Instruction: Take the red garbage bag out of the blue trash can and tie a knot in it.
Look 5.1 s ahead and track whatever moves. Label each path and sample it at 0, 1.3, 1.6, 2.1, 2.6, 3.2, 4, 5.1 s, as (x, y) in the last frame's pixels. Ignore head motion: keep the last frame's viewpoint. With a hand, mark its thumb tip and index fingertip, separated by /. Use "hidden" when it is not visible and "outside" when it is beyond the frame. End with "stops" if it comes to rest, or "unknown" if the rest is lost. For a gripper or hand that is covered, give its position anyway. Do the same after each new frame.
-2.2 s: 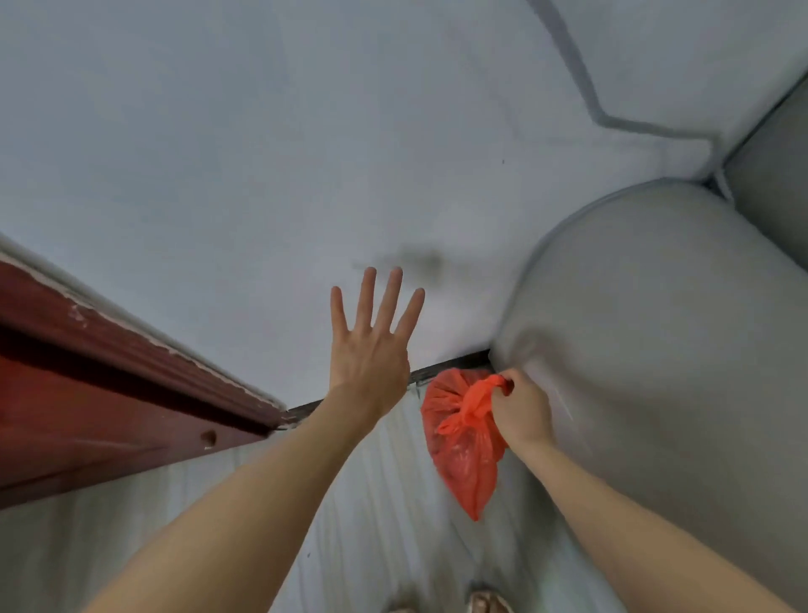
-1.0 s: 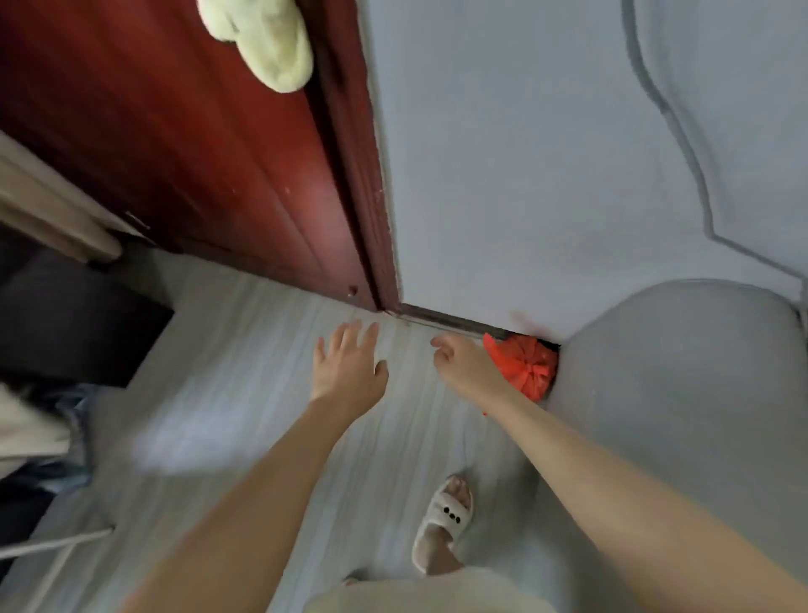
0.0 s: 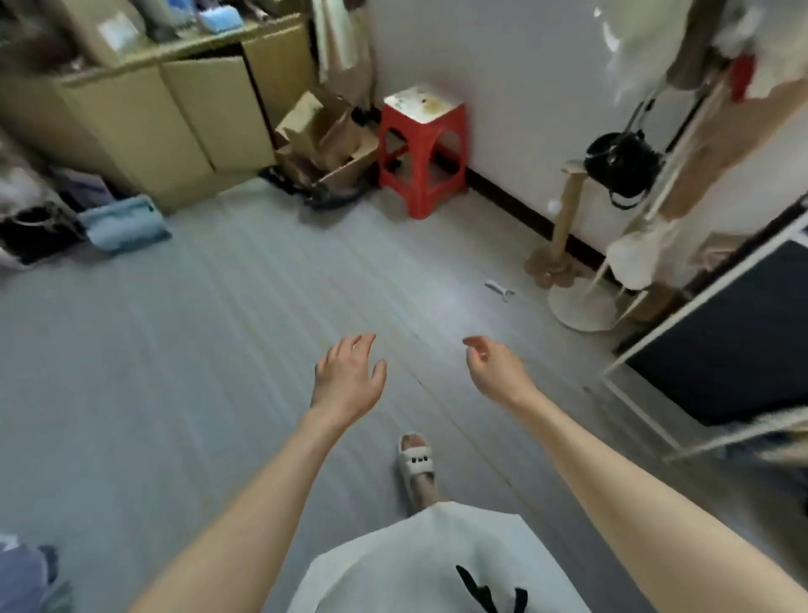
left hand: (381, 357)/(369, 329) outside outside outside outside outside outside outside
right hand: (470, 350)/(463, 342) outside outside outside outside outside outside outside

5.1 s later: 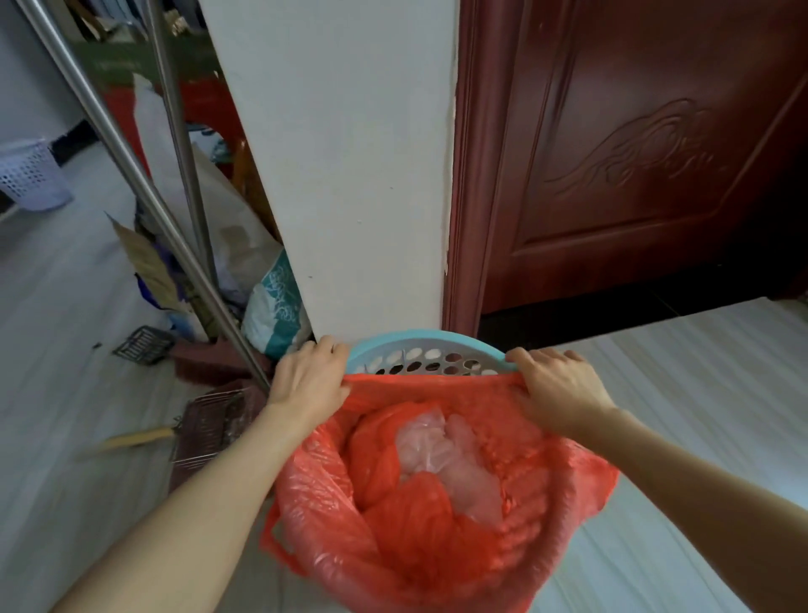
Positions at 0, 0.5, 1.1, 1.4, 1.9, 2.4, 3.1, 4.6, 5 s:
red garbage bag with loop handles: (432, 487) (425, 509) (408, 468) (386, 510) (419, 474) (421, 500) (431, 533) (467, 558) (488, 565)
left hand: (347, 379)/(339, 352) (318, 481)/(290, 452) (322, 454)/(274, 430) (304, 499)/(281, 492) (325, 457)/(336, 453) (272, 456)/(269, 457) (307, 498)/(311, 489) (428, 507)/(446, 489) (376, 488)/(385, 468)
right hand: (507, 375)/(505, 350) (538, 510)/(565, 442) (540, 426)/(535, 401) (486, 433)/(485, 446) (553, 395)/(527, 384) (550, 535)/(516, 453) (529, 460)/(510, 459) (524, 501)/(489, 473) (557, 482)/(544, 461)

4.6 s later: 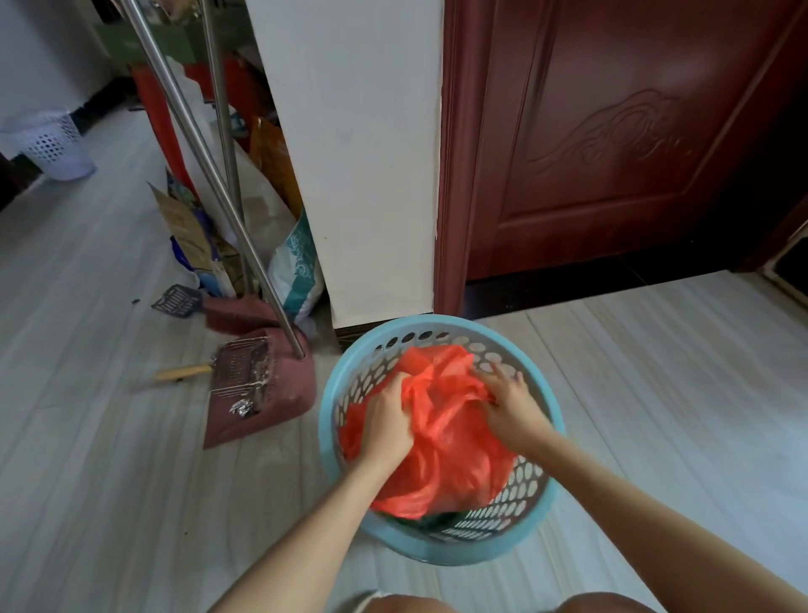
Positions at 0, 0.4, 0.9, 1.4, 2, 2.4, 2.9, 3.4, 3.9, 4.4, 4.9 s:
red garbage bag with loop handles: (441, 436) (455, 440) (443, 458) (435, 423) (439, 386) (433, 368) (458, 308) (681, 302) outside outside outside
blue perforated trash can: (441, 440) (441, 440) (441, 440) (441, 440) (442, 397) (437, 389) (430, 389) (472, 363) stops
left hand: (413, 394)/(426, 383) (377, 381)/(384, 370) (425, 386)/(432, 385) (377, 385)/(337, 302) (349, 374)/(348, 386) (341, 380)/(342, 386) (356, 389)/(363, 390) (495, 157)/(483, 205) outside outside outside
right hand: (479, 389)/(458, 376) (502, 378)/(495, 366) (440, 421)/(419, 386) (462, 379)/(452, 372) (474, 352)/(464, 367) (486, 346)/(476, 357) (533, 268)/(514, 279) outside outside outside outside

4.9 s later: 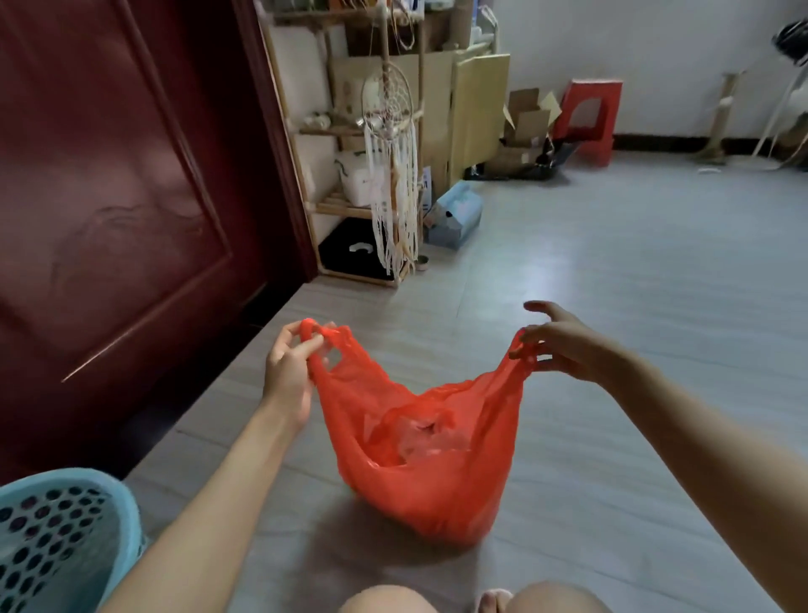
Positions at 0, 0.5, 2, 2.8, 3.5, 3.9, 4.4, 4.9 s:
red garbage bag with loop handles: (427, 455) (428, 458) (438, 439) (445, 446) (445, 451) stops
left hand: (321, 338)/(316, 325) (354, 359)/(342, 324) (403, 393)/(405, 382) (404, 398)/(404, 375) (405, 382)/(427, 380) (404, 395)/(410, 401) (408, 398)/(426, 413) (405, 397)/(405, 399)
right hand: (519, 346)/(515, 310) (509, 339)/(532, 301) (491, 397)/(482, 378) (498, 408)/(489, 406) (480, 411)/(474, 420) (487, 395)/(472, 395) (471, 385)/(476, 389) (474, 389)/(468, 393)

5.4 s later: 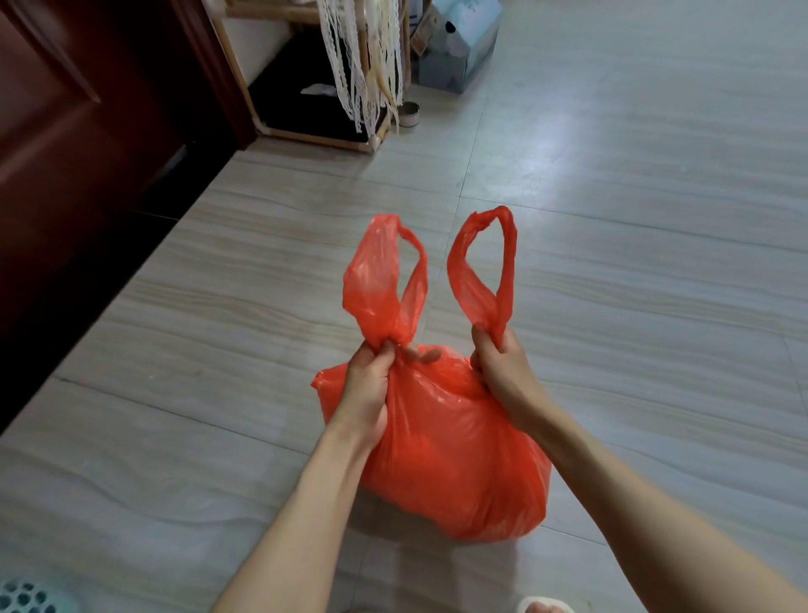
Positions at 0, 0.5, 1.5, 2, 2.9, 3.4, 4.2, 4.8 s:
left hand: (395, 333)/(415, 341) (389, 338)/(401, 348) (445, 358)/(435, 342) (427, 370)/(433, 360) (443, 375)/(444, 363) (430, 381)/(435, 380) (447, 379)/(442, 375) (413, 362)/(414, 383)
right hand: (477, 325)/(478, 337) (478, 337)/(472, 337) (454, 348)/(442, 351) (453, 348)/(448, 338) (475, 366)/(454, 360) (458, 356)/(457, 365) (447, 340)/(444, 354) (467, 337)/(467, 337)

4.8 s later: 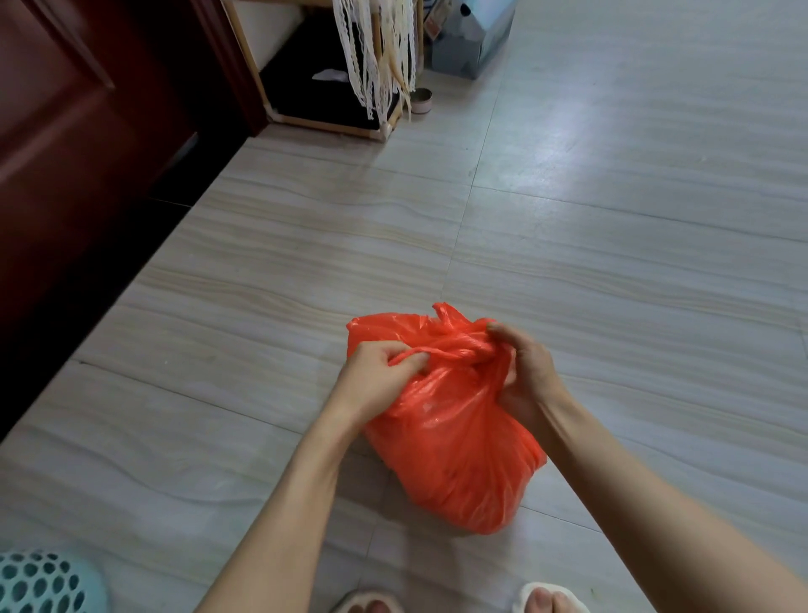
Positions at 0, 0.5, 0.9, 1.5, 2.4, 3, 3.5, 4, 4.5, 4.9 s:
red garbage bag with loop handles: (448, 427) (442, 425) (441, 421) (447, 427) (450, 430) (429, 447) (424, 440) (424, 431) (438, 402) (432, 415)
left hand: (423, 351)/(424, 371) (321, 365)/(334, 374) (300, 363)/(317, 368) (430, 357)/(409, 310) (444, 352)/(448, 353) (467, 385)/(435, 331) (442, 358)/(455, 384) (404, 353)/(426, 343) (419, 382)/(441, 345) (437, 369)/(430, 341)
right hand: (477, 327)/(477, 327) (568, 319)/(557, 344) (562, 340)/(561, 329) (504, 321)/(495, 321) (510, 331)/(492, 348) (518, 344)/(511, 347) (475, 363)/(463, 334) (480, 378)/(471, 372) (506, 358)/(490, 337) (435, 351)/(435, 352)

